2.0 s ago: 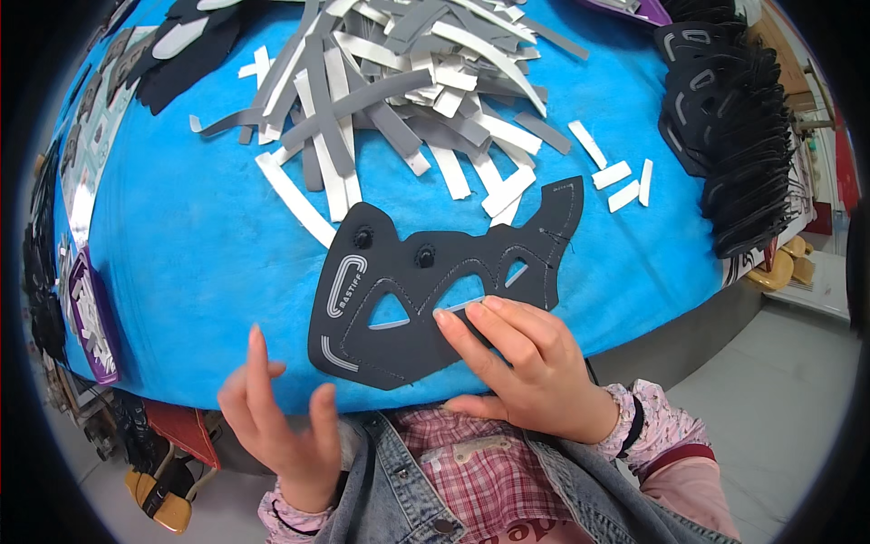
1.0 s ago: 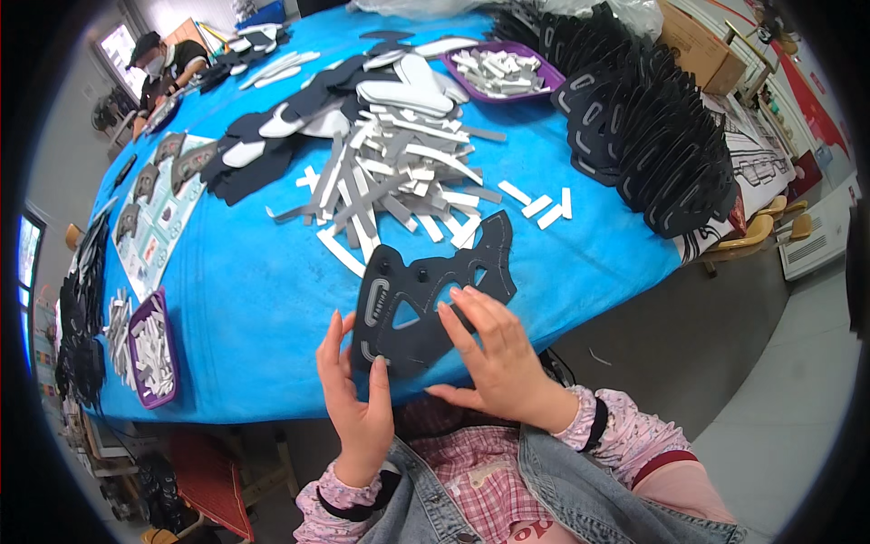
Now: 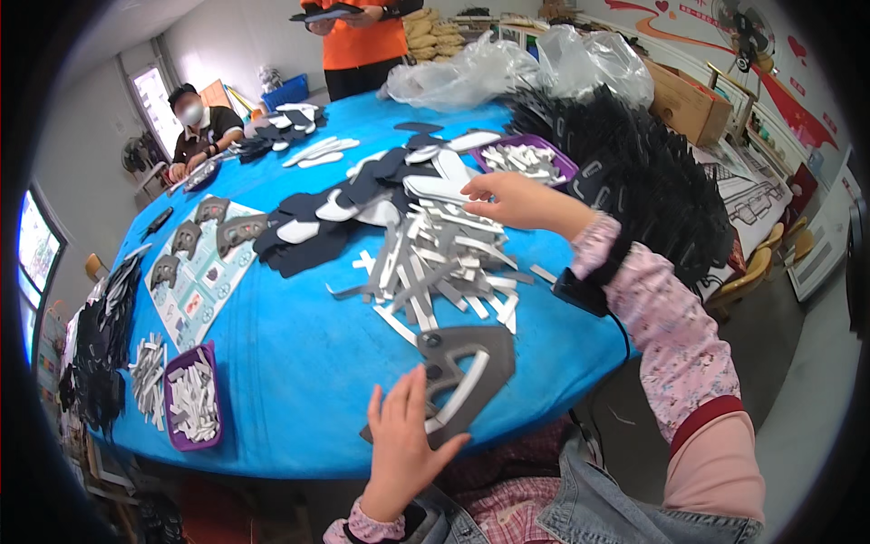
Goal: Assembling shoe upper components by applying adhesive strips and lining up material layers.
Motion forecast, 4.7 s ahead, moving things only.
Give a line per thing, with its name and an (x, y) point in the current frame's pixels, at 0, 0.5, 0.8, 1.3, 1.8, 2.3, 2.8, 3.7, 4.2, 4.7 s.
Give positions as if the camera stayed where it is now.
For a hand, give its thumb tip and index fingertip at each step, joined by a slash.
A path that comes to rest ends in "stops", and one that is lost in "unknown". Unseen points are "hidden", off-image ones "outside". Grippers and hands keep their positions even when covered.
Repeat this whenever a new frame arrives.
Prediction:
black shoe upper with cutouts: (455, 381) (481, 372) (489, 362) (482, 370) (479, 375) (483, 392) stops
light gray oval lining piece: (438, 188) (439, 193) (444, 191) (455, 176) (510, 275) (478, 365) (477, 373) (496, 342) (485, 367) (487, 387)
left hand: (462, 437)/(416, 370) (483, 422)/(458, 348) (480, 379)/(449, 323) (484, 421)/(457, 350) (477, 413)/(445, 345) (431, 393)/(428, 367) (442, 415)/(406, 366) (476, 411)/(406, 336) (442, 410)/(417, 358) (448, 428)/(426, 382)
right hand: (469, 209)/(470, 196) (462, 215)/(467, 192) (464, 201)/(471, 184) (473, 186)/(482, 179) (517, 297)/(507, 285) (507, 361)/(495, 341) (542, 336)/(528, 338) (562, 323)/(552, 328) (552, 346)/(538, 343) (548, 386)/(540, 357)

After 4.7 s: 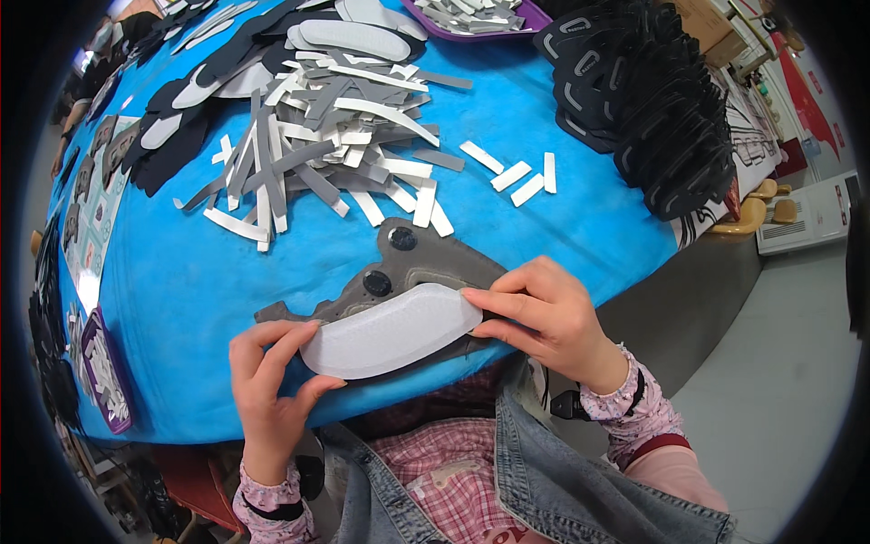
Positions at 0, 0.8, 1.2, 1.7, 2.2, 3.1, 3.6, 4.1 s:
black shoe upper with cutouts: (401, 313) (401, 313) (403, 323) (406, 325) (409, 326) (407, 324) (391, 305) (386, 330)
light gray oval lining piece: (391, 333) (398, 333) (386, 336) (388, 339) (397, 341) (389, 337) (387, 321) (389, 354)
left hand: (346, 382)/(308, 324) (357, 391)/(315, 337) (357, 386)/(318, 335) (360, 385)/(323, 333) (362, 388)/(333, 348) (355, 383)/(329, 346) (404, 413)/(354, 335) (346, 409)/(354, 380)
right hand: (483, 331)/(473, 292) (485, 332)/(466, 290) (471, 363)/(442, 309) (462, 400)/(441, 312) (465, 403)/(437, 322) (448, 403)/(434, 314) (459, 391)/(450, 297) (411, 385)/(389, 338)

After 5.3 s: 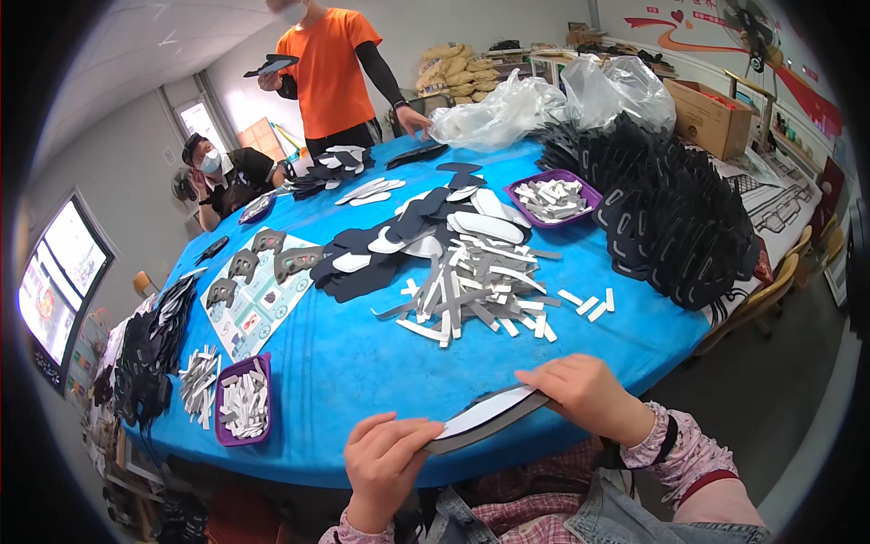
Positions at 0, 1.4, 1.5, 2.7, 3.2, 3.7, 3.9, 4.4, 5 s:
black shoe upper with cutouts: (483, 415) (727, 279) (722, 282) (720, 265) (711, 266) stops
left hand: (423, 439)/(437, 426) (419, 419)/(400, 390) (421, 418)/(402, 389) outside/(536, 538) outside (280, 264)/(278, 254) (296, 289)/(299, 281) (314, 283)/(318, 267) (310, 282)/(321, 265)
right hand: (542, 392)/(528, 381) (723, 299)/(730, 294) (719, 301)/(730, 297) (718, 281)/(734, 263) (676, 312)/(695, 269) (581, 360)/(590, 312) (580, 368)/(590, 321) stops

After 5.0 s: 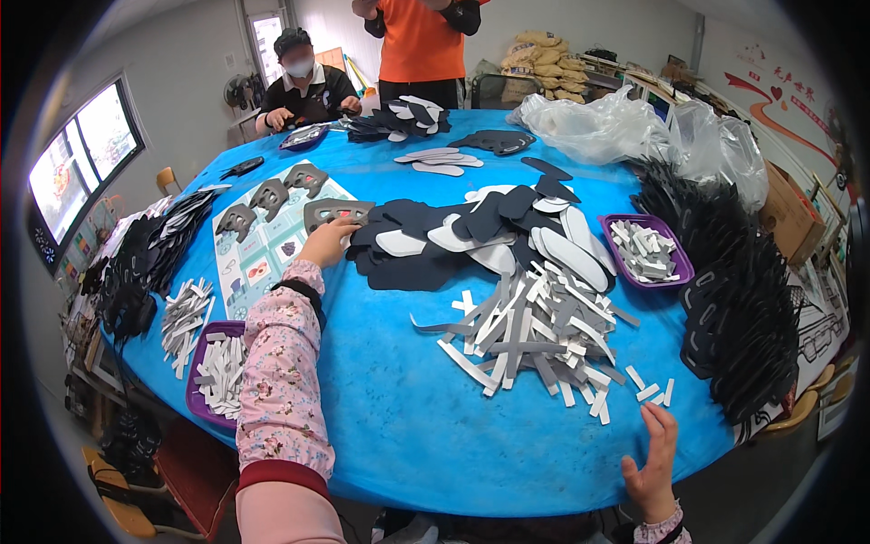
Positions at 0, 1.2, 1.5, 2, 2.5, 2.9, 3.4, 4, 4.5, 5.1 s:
black shoe upper with cutouts: (337, 214) (338, 215) (337, 216) (339, 213) (325, 213) (268, 157) (489, 347) (578, 483) (582, 399) (402, 446)
left hand: (339, 242)/(356, 226) (321, 229)/(309, 225) (316, 240)/(306, 235) (320, 235)/(312, 237) (286, 215)/(286, 219) (237, 192)/(237, 192) (376, 293)/(393, 287) (419, 382)/(448, 376) (526, 431)/(537, 404) (425, 433)/(411, 417)

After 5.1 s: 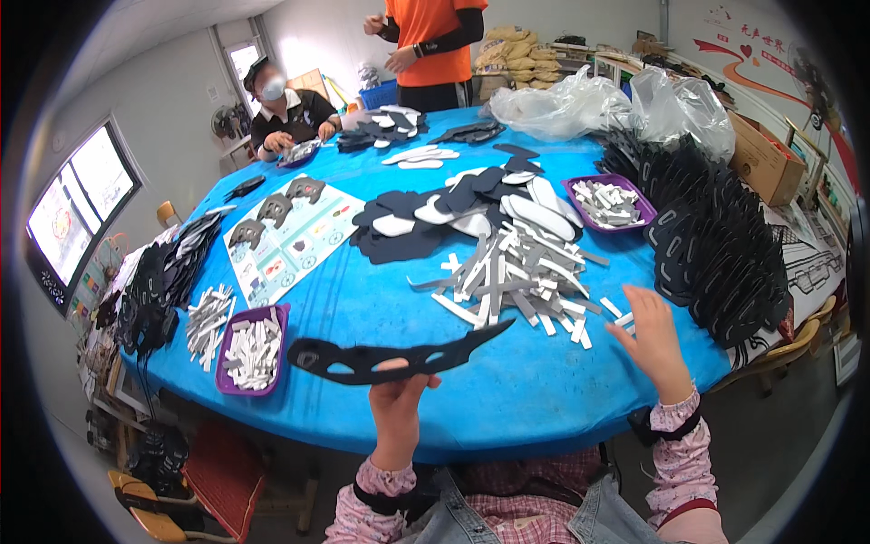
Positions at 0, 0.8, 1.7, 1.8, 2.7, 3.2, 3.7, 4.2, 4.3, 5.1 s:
black shoe upper with cutouts: (394, 359) (390, 369) (378, 391) (376, 394) (382, 382) (382, 383) (377, 382) (376, 382) (376, 382) (368, 377)
black shoe upper with white lining: hidden hidden hidden hidden hidden hidden (477, 125) (477, 125) (477, 125) (593, 177)
left hand: (422, 375)/(409, 361) (413, 385)/(407, 378) (403, 402)/(401, 402) (403, 406)/(399, 405) (409, 396)/(408, 396) (410, 395)/(405, 392) (407, 398)/(405, 392) (406, 397)/(405, 394) stops
right hand: (610, 324)/(622, 287) (622, 334)/(632, 322) (549, 184)/(545, 174) (542, 196)/(539, 187) (515, 214)/(505, 225) (515, 214)/(506, 226) (513, 215)/(505, 225) (511, 215)/(504, 226) (512, 215)/(505, 227) (566, 195)/(597, 187)

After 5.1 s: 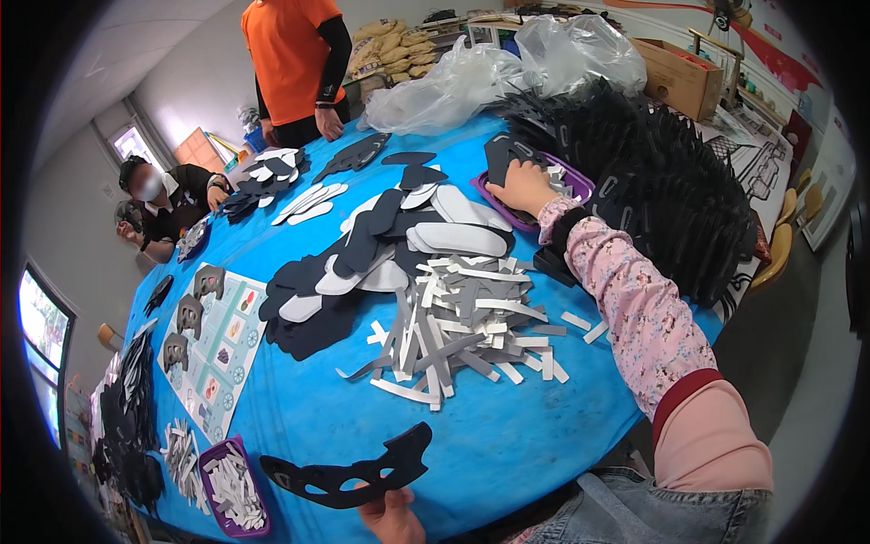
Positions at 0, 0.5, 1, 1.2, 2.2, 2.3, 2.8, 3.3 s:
black shoe upper with cutouts: (351, 479) (355, 472) (355, 474) (366, 474) (364, 444) (354, 446) (309, 407) (413, 409)
black shoe upper with white lining: (511, 158) (502, 150) (446, 129) (436, 161) (428, 189) stops
left hand: (391, 483)/(390, 478) (395, 479)/(392, 474) (394, 483)/(397, 479) (402, 483)/(404, 477) (399, 467)/(403, 459) (391, 470)/(384, 463) (337, 457)/(350, 448) (426, 450)/(418, 446)
right hand: (486, 186)/(518, 165) (495, 181)/(504, 174) (465, 134)/(476, 117) (442, 159)/(449, 157) (473, 241)/(452, 210) (466, 350)/(409, 309) (484, 496)/(472, 497) (519, 360)/(462, 295)

